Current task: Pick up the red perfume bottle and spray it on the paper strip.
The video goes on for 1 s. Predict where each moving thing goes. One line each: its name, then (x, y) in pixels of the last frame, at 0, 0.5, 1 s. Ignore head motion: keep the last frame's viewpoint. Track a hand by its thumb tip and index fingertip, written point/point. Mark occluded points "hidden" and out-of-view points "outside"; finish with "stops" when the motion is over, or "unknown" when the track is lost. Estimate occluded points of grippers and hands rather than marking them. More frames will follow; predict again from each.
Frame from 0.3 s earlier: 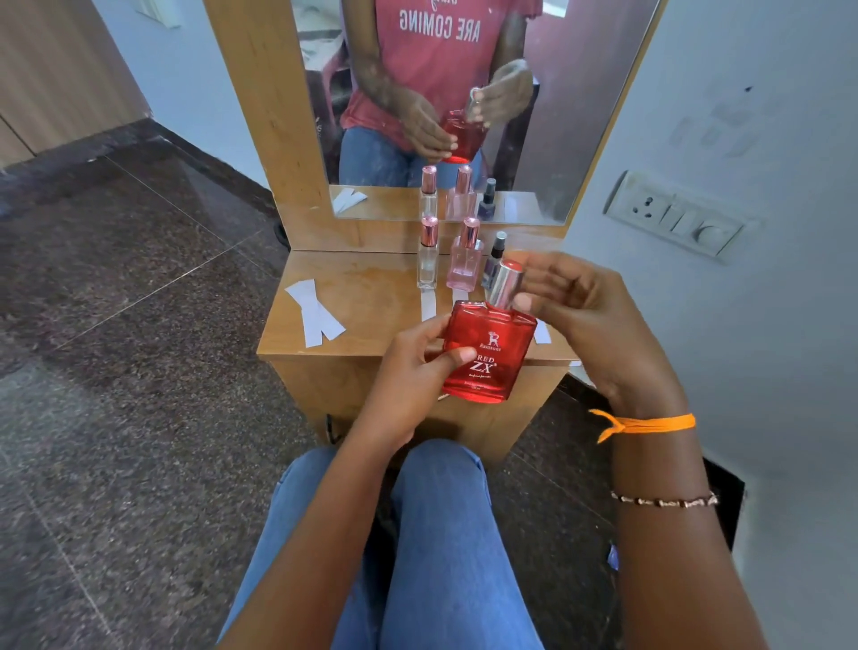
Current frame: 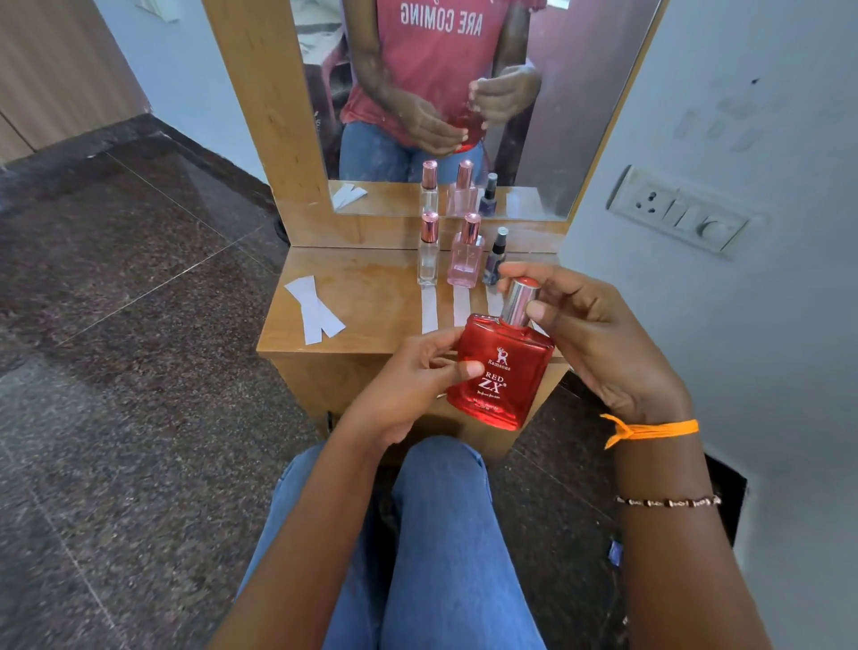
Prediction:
red perfume bottle: (500, 362) (518, 355) (593, 267)
left hand: (487, 364)/(500, 335) (507, 355)/(510, 323) (534, 334)/(535, 317)
right hand: (519, 305)/(500, 270) (534, 328)/(546, 293) (593, 277)/(616, 246)

